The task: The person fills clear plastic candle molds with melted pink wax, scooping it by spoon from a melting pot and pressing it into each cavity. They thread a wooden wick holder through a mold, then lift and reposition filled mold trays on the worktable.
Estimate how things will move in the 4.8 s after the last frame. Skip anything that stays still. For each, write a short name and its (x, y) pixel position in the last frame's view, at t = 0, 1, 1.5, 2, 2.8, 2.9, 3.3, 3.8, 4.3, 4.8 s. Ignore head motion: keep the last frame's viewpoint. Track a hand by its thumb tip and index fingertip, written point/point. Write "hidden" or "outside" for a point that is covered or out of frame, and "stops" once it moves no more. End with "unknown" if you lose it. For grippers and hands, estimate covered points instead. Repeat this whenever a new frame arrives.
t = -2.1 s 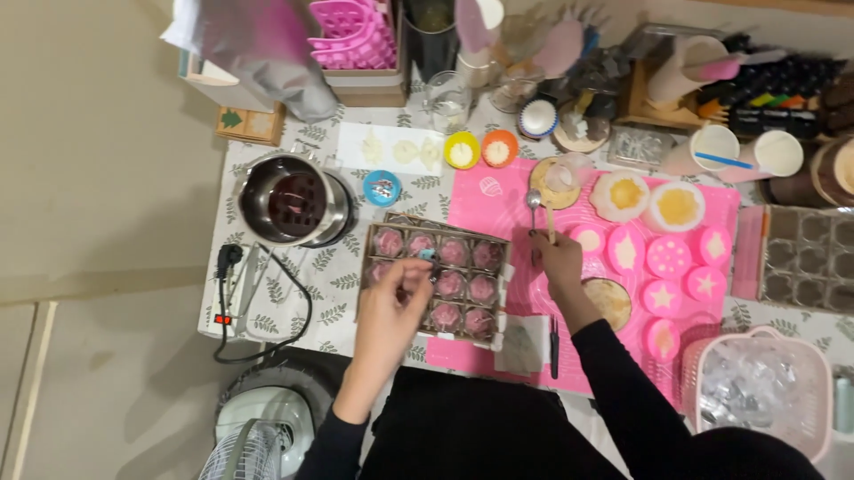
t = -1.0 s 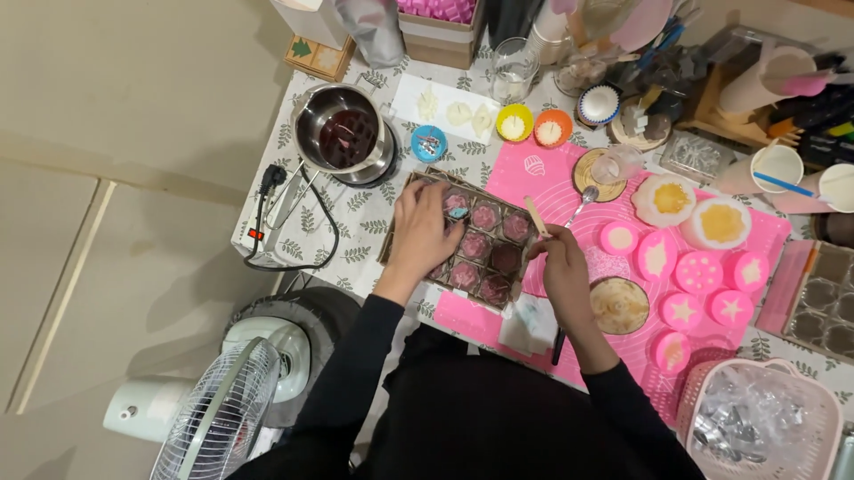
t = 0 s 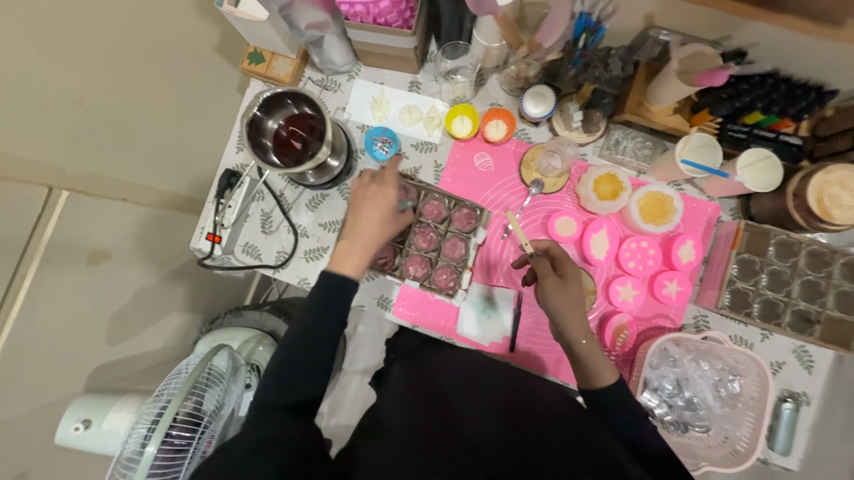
wooden craft stick: (520, 235) (318, 209) (237, 135) (284, 119) (312, 152) (304, 148) (284, 112) (206, 108) (213, 109) (231, 106)
small clear plastic candle cup: (406, 197) (240, 215) (196, 137) (224, 112) (188, 101) (186, 101) (189, 108) (204, 113) (195, 108) (203, 105)
left hand: (405, 218)/(394, 160) (278, 224)/(249, 181) (230, 163)/(204, 109) (245, 143)/(234, 87) (220, 130)/(198, 80) (217, 127)/(194, 79) (219, 130)/(199, 88) (237, 139)/(218, 96) (231, 125)/(213, 91) (244, 126)/(223, 87)
right hand: (534, 258)/(525, 253) (353, 217)/(345, 202) (257, 136)/(253, 123) (299, 109)/(301, 111) (323, 176)/(331, 174) (315, 174)/(320, 168) (306, 136)/(303, 130) (232, 127)/(224, 112) (225, 123)/(236, 126) (243, 110)/(249, 109)

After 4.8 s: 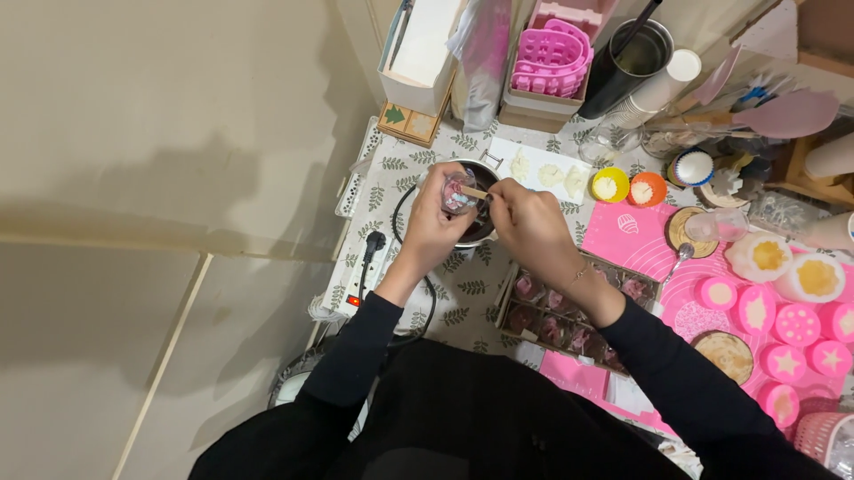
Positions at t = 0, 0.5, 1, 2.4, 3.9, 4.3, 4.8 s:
small clear plastic candle cup: (458, 195) (458, 191) (455, 194) (450, 198) (431, 183) (450, 192) (453, 199)
left hand: (474, 210)/(465, 174) (476, 202)/(466, 173) (471, 213)/(468, 176) (447, 220)/(460, 184) (432, 202)/(434, 163) (451, 211)/(457, 173) (447, 214)/(466, 180)
right hand: (492, 200)/(491, 196) (496, 186)/(492, 195) (497, 181)/(494, 184) (481, 186)/(474, 187) (511, 205)/(508, 196) (479, 202)/(475, 186) (483, 183)/(484, 178)

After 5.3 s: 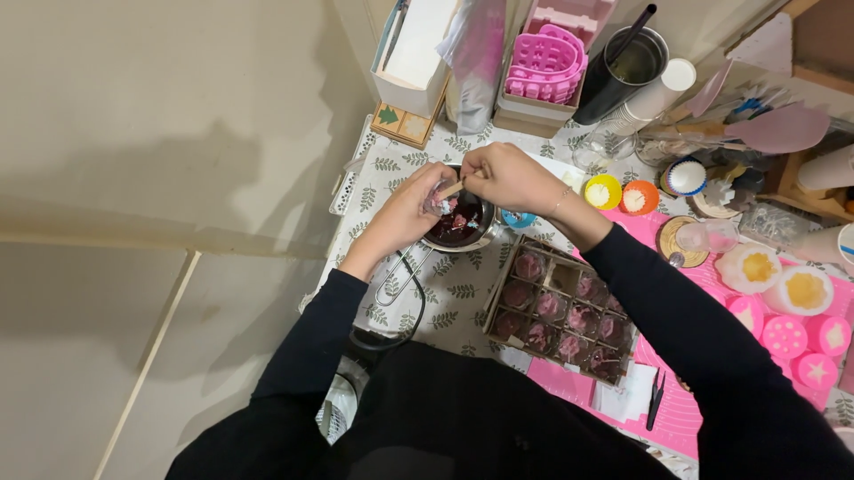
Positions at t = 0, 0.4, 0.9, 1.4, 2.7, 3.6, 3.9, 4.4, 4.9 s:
wooden craft stick: (451, 189) (454, 189) (449, 180) (475, 190) (450, 180) (458, 187) (454, 191) (452, 190) (468, 185)
small clear plastic candle cup: (439, 200) (441, 196) (433, 176) (422, 169) (436, 175) (441, 177) (441, 179) (442, 179) (455, 182)
left hand: (435, 212)/(451, 181) (438, 211)/(448, 178) (434, 190)/(436, 157) (415, 184)/(424, 149) (446, 195)/(438, 155) (463, 194)/(445, 157) (456, 197)/(441, 158) (454, 189)/(449, 155) (446, 192)/(461, 164)
right hand: (472, 181)/(475, 183) (474, 184)/(475, 187) (464, 181)/(460, 184) (497, 208)/(493, 198) (451, 208)/(453, 196) (466, 200)/(467, 194) (464, 200)/(467, 193) (469, 207)/(466, 194) (483, 194)/(479, 185)

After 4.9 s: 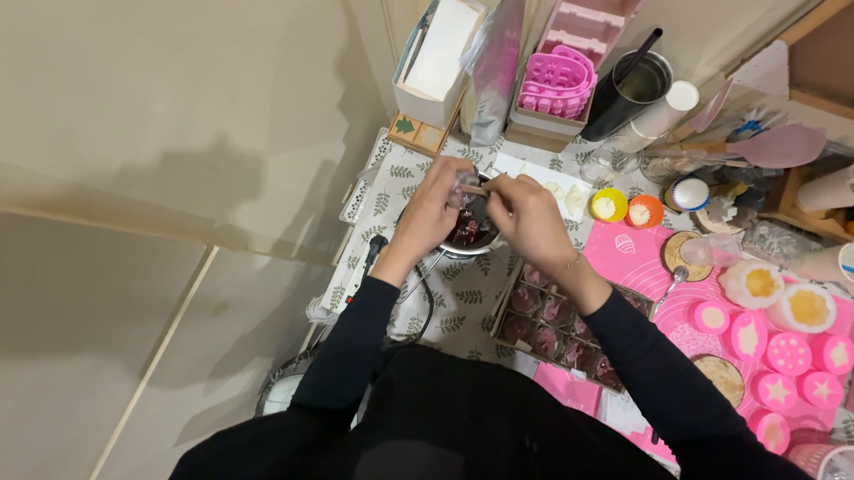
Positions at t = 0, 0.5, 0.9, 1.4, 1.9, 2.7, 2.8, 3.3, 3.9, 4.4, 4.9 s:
wooden craft stick: (475, 191) (484, 197) (481, 210) (478, 211) (479, 210) (485, 216) (483, 213) (482, 204) (471, 210) (482, 201) (479, 198)
small clear plastic candle cup: (463, 188) (443, 181) (426, 187) (446, 197) (452, 207) (452, 205) (452, 203) (457, 204) (444, 194) (450, 193) (458, 186)
left hand: (453, 198)/(469, 171) (435, 193)/(445, 162) (410, 202)/(424, 166) (437, 210)/(446, 177) (436, 216)/(447, 187) (438, 213)/(447, 179) (437, 213)/(446, 179) (449, 223)/(446, 187) (457, 214)/(446, 184) (447, 211)/(446, 174) (442, 199)/(465, 168)
right hand: (489, 200)/(486, 191) (501, 208)/(492, 203) (502, 231)/(496, 221) (495, 236)/(493, 220) (497, 235)/(496, 220) (498, 239)/(496, 224) (497, 235)/(498, 223) (501, 228)/(498, 217) (495, 251)/(487, 222) (521, 227)/(509, 204) (511, 210)/(501, 196)

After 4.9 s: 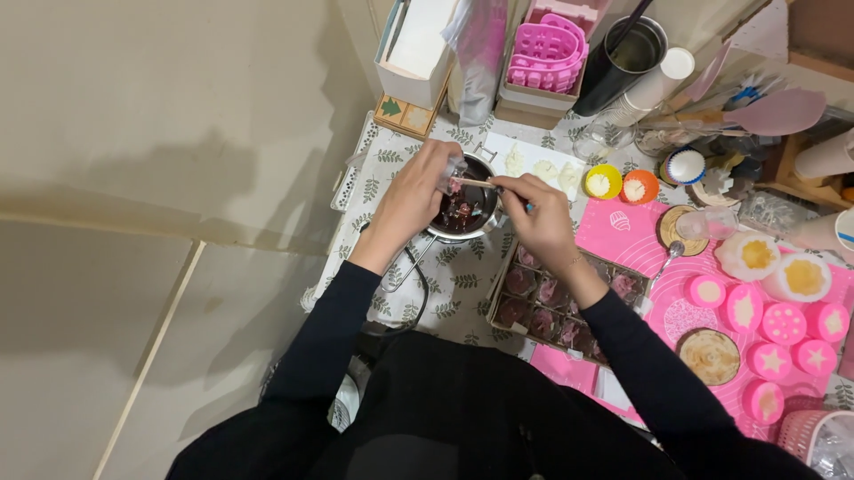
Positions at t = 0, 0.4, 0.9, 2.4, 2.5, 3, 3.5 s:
wooden craft stick: (474, 183) (482, 197) (475, 225) (453, 195) (455, 200) (447, 201) (455, 201)
small clear plastic candle cup: (451, 172) (437, 169) (409, 182) (436, 182) (435, 180) (432, 175) (420, 177)
left hand: (435, 186)/(457, 153) (422, 178)/(441, 147) (414, 194)/(399, 161) (419, 186)/(442, 158) (416, 187)/(441, 157) (413, 188)/(433, 154) (402, 192)/(418, 156)
right hand: (507, 194)/(496, 180) (515, 208)/(504, 195) (491, 252)/(489, 231) (480, 219)/(469, 196) (483, 223)/(474, 200) (471, 219)/(463, 200) (475, 222)/(468, 199)

